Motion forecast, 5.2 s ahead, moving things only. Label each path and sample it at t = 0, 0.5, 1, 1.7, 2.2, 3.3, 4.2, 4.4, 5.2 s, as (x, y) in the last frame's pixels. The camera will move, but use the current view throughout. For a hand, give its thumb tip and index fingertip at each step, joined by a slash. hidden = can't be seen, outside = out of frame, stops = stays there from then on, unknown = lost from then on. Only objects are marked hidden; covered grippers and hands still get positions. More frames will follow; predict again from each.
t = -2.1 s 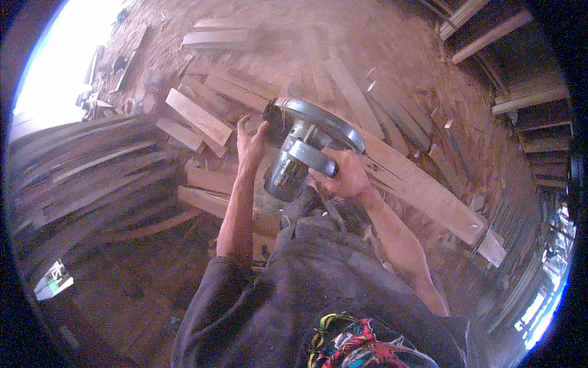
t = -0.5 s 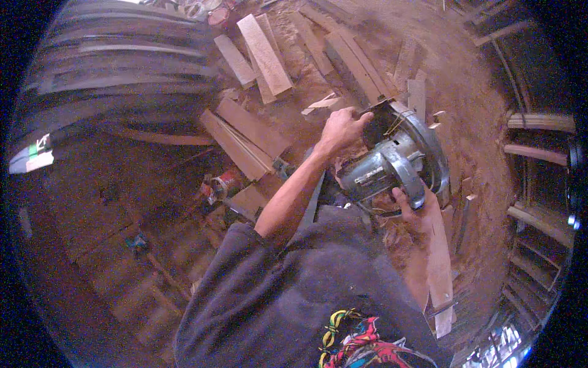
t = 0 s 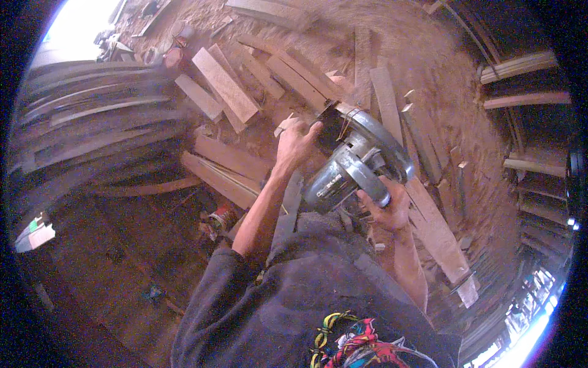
silver circular saw: (356, 158) (356, 159) (354, 157) (355, 156) (353, 158) (351, 157) (337, 146) (334, 143) (387, 181)
left hand: (320, 125)/(307, 133) (318, 126)/(308, 129) (317, 123)/(308, 128) (317, 123)/(308, 133) (316, 122)/(307, 134) (314, 120)/(311, 129) (303, 121)/(301, 125) (301, 125)/(298, 128) (358, 184)/(348, 169)
right hand: (358, 194)/(369, 188) (361, 193)/(371, 189) (360, 191)/(368, 184) (361, 194)/(366, 189) (359, 193)/(366, 187) (356, 198)/(361, 174) (340, 186)/(343, 169) (335, 180)/(337, 165) (386, 245)/(394, 218)

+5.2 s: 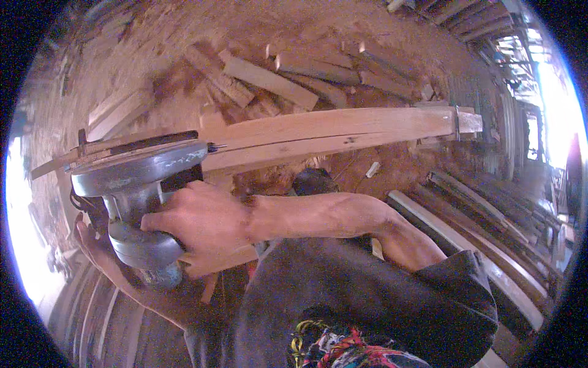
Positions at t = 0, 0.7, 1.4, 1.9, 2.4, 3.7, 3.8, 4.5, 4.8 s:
silver circular saw: (140, 198) (466, 97) (432, 109) (428, 106) (447, 108) (445, 111) (444, 110) (430, 117) (431, 118)
long wooden plank with dark crack: (253, 149) (253, 149) (238, 158) (252, 144) (256, 133) (255, 127) (263, 121) stops
thin wooden offcut strip: (106, 146) (453, 47) (395, 83) (384, 85) (409, 70) hidden hidden hidden hidden
left hand: (134, 224)/(136, 214) (422, 95)/(393, 83) (339, 122)/(304, 152) (352, 155)/(328, 185) (333, 224)/(317, 229) (267, 130)/(242, 150) (279, 130)/(253, 149) (403, 123)/(392, 130) (399, 124)/(386, 133)
right hand: (184, 251)/(152, 227) (474, 121)/(470, 102) (444, 121)/(438, 109) (445, 117)/(442, 107) (461, 117)/(460, 106) (465, 121)/(463, 109) (463, 121)/(462, 110) (451, 133)/(446, 121) (455, 136)/(448, 122)

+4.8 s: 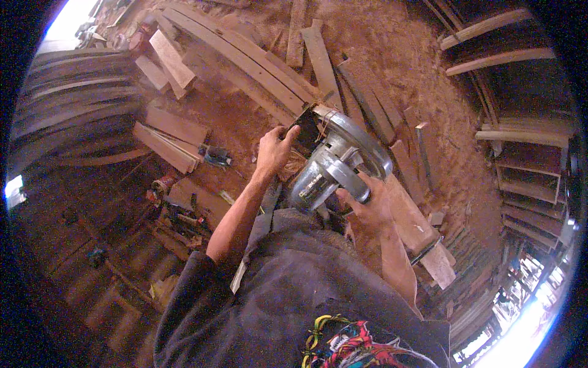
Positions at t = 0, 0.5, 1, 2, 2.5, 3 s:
silver circular saw: (336, 158) (332, 155) (332, 155) (325, 149) (327, 149) (336, 147)
left hand: (297, 129)/(289, 133) (294, 125)/(286, 131) (294, 125)/(284, 129) (284, 119)/(280, 125) (287, 117)/(281, 125) (295, 114)/(286, 121)
right hand: (338, 194)/(351, 181) (335, 191)/(347, 179) (336, 187)/(344, 180) (331, 186)/(340, 171) (332, 184)/(339, 165) (341, 181)/(346, 169)

